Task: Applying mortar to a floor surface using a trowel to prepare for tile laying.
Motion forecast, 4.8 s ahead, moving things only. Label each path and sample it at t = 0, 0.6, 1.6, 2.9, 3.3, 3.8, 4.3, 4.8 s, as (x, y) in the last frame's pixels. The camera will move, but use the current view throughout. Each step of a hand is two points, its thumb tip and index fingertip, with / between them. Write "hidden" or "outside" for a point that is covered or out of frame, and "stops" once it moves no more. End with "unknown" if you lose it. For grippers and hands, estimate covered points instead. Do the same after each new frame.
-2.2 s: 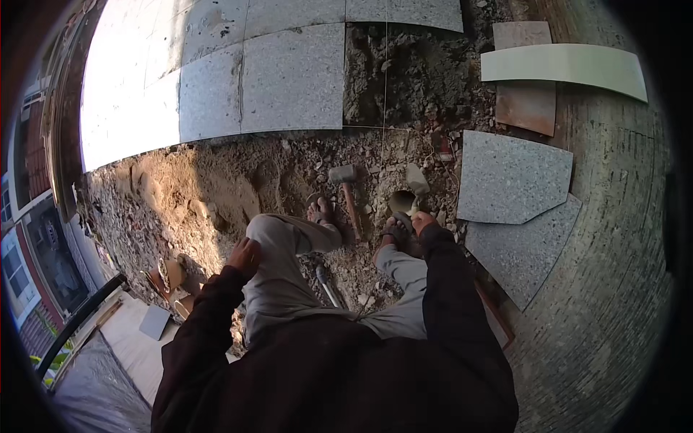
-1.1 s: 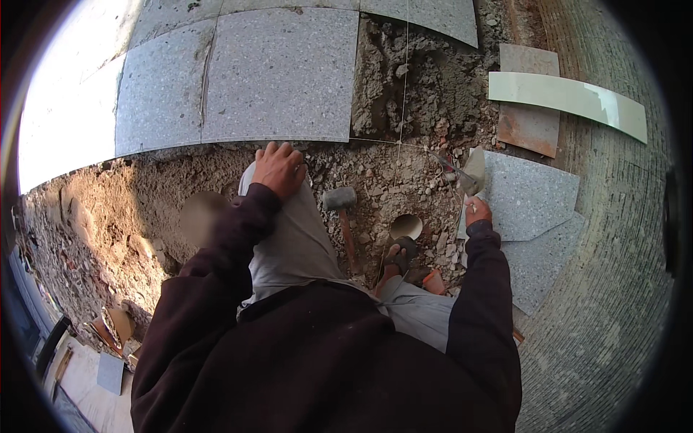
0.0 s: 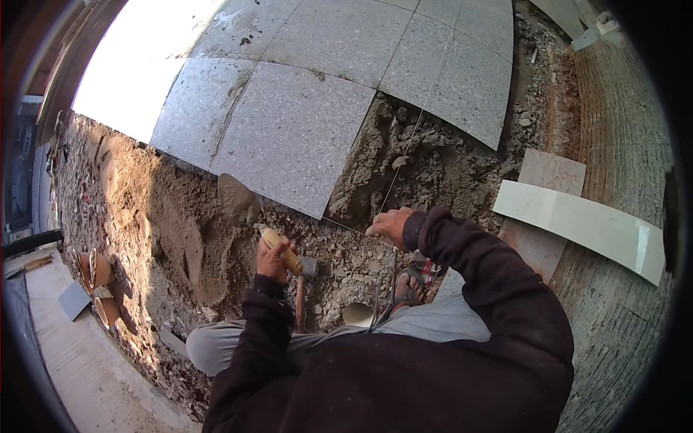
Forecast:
wooden-handled trowel: (251, 216) (243, 250) (257, 244) stops
metal stake with guide string: (394, 265) (403, 273) (399, 238) (350, 254) (322, 271) (205, 236) (144, 237) (89, 241)
left hand: (285, 242)/(279, 234) (263, 267)/(257, 266) (323, 268)/(323, 266) (343, 291)/(341, 290) (323, 277)/(320, 280) (219, 246)/(218, 244) (145, 232)/(144, 229) (90, 238)/(88, 234)
right hand: (391, 238)/(370, 233) (396, 261)/(397, 257) (388, 235)/(386, 242) (355, 269)/(352, 262) (361, 269)/(355, 264) (368, 278)/(362, 269) (379, 272)/(380, 273) (396, 259)/(395, 250)

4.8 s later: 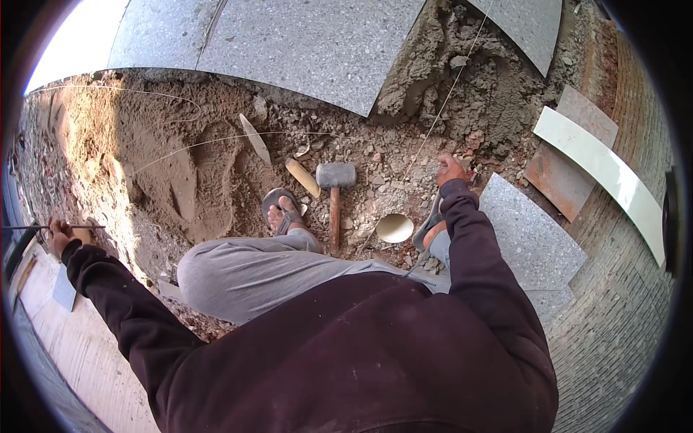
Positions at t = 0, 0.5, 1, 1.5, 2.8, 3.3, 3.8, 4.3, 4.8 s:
wooden-handled trowel: (271, 155) (267, 155) (355, 144) (389, 113) (410, 128) (412, 66) (417, 51) (427, 47) (444, 30)
metal stake with guide string: (54, 226) (68, 247) (152, 185) hidden hidden hidden hidden hidden hidden
left hand: (56, 220)/(53, 216) (78, 248)/(80, 246) (160, 180)/(161, 178) (176, 152)/(176, 140) (186, 157)/(186, 145) (188, 159)/(189, 145) (183, 172)/(181, 158) (186, 176)/(184, 159) (187, 178)/(185, 162)
right hand: (439, 166)/(437, 156) (285, 166)/(282, 153) (357, 171)/(367, 161) (389, 130)/(392, 128) (406, 144)/(406, 144) (413, 82)/(416, 84) (416, 66)/(419, 68) (427, 63)/(428, 67) (444, 40)/(438, 45)

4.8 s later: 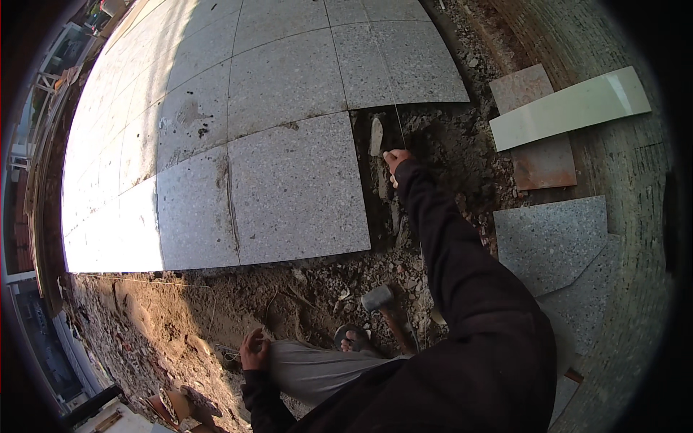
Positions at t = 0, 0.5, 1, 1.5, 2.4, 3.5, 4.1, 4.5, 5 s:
wooden-handled trowel: (378, 146) (361, 150) (381, 172) (407, 230) (429, 221) (462, 190) (430, 176) (437, 140) (468, 162)
left hand: (267, 340)/(261, 329) (267, 337)/(261, 326) (266, 336)/(262, 325) (264, 323)/(262, 314) (268, 317)/(266, 308) (269, 325)/(266, 316) (335, 421)/(324, 416) outside/(339, 431) (331, 432)/(320, 430)
right hand: (384, 151)/(385, 157) (370, 157)/(374, 156) (384, 172)/(379, 179) (419, 247)/(419, 248) (453, 234)/(450, 225) (472, 201)/(478, 192) (443, 174)/(440, 164) (445, 136)/(451, 148) (464, 156)/(462, 167)

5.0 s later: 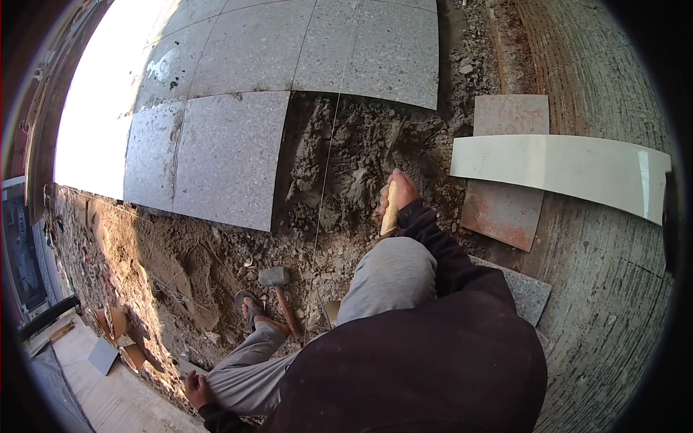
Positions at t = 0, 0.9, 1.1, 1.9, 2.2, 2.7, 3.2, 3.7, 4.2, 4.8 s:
wooden-handled trowel: (397, 176) (360, 123) (336, 150) (398, 213) (399, 192) (407, 168) (429, 185) (218, 242) (152, 268) (81, 289)
left hand: (200, 377)/(194, 372) (208, 385)/(201, 380) (214, 392)/(207, 387) (212, 385)/(203, 380) (211, 384)/(203, 379) (217, 389)/(209, 387) (198, 362)/(196, 358) outside/(222, 424) (184, 430)/(192, 425) (107, 396)/(110, 393)
right hand: (395, 169)/(389, 180) (371, 133)/(378, 131) (350, 148)/(355, 147) (417, 211)/(415, 200) (420, 196)/(419, 184) (433, 187)/(435, 178) (446, 215)/(460, 203) (255, 328)/(291, 280) (158, 288)/(169, 269) (82, 300)/(84, 287)

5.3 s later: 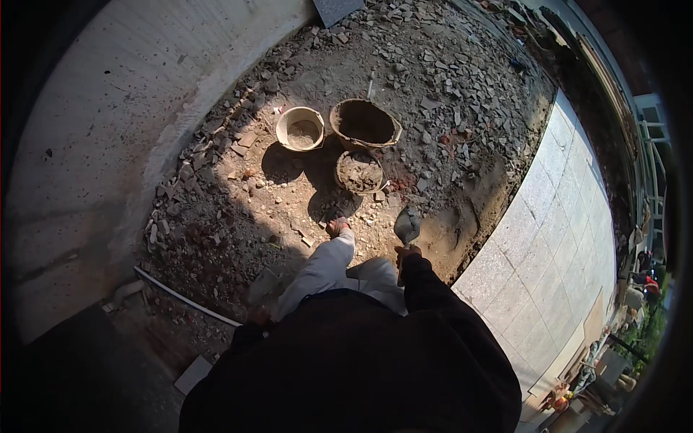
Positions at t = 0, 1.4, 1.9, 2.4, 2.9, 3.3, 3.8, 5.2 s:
wooden-handled trowel: (407, 231) (407, 175) (372, 145) (310, 230) (250, 319) (218, 369) (281, 414) (337, 394)
bucket of mortar: (360, 172) (360, 172) (354, 170) (317, 207) (246, 295) (232, 358) (292, 399) (330, 370)
left hand: (267, 308)/(267, 308) (406, 366)/(409, 370) (410, 353)/(412, 350) (409, 360)/(408, 358) (404, 365)/(403, 364) (360, 378)/(361, 375) (284, 388)/(289, 383) (334, 359)/(331, 353)
right hand: (395, 248)/(401, 248) (392, 182)/(393, 187) (373, 167)/(378, 170) (312, 216)/(317, 210) (239, 302)/(240, 293) (233, 369)/(231, 362) (279, 411)/(276, 407) (329, 401)/(331, 401)

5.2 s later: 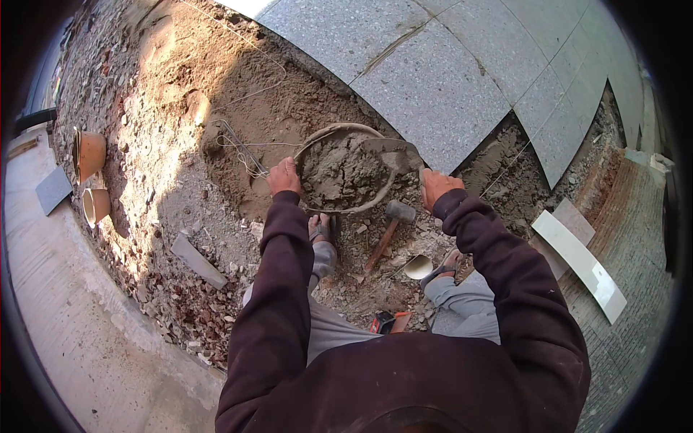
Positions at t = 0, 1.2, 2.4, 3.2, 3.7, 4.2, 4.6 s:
wooden-handled trowel: (405, 159) (365, 200) (533, 203) (528, 204) (423, 143) (370, 197) (362, 198)
bucket of mortar: (344, 168) (354, 166) (283, 164) (304, 162) (374, 168) (366, 171) (348, 166)
left hand: (292, 157)/(287, 162) (303, 174)/(301, 176) (256, 170)/(247, 171) (272, 170)/(264, 170) (342, 159)/(335, 169) (328, 180)/(327, 188) (297, 173)/(295, 175)
right hand: (426, 187)/(429, 180) (372, 217)/(376, 209) (527, 216)/(527, 218) (528, 210)/(522, 217) (446, 160)/(446, 156) (374, 212)/(377, 206) (371, 217)/(376, 209)

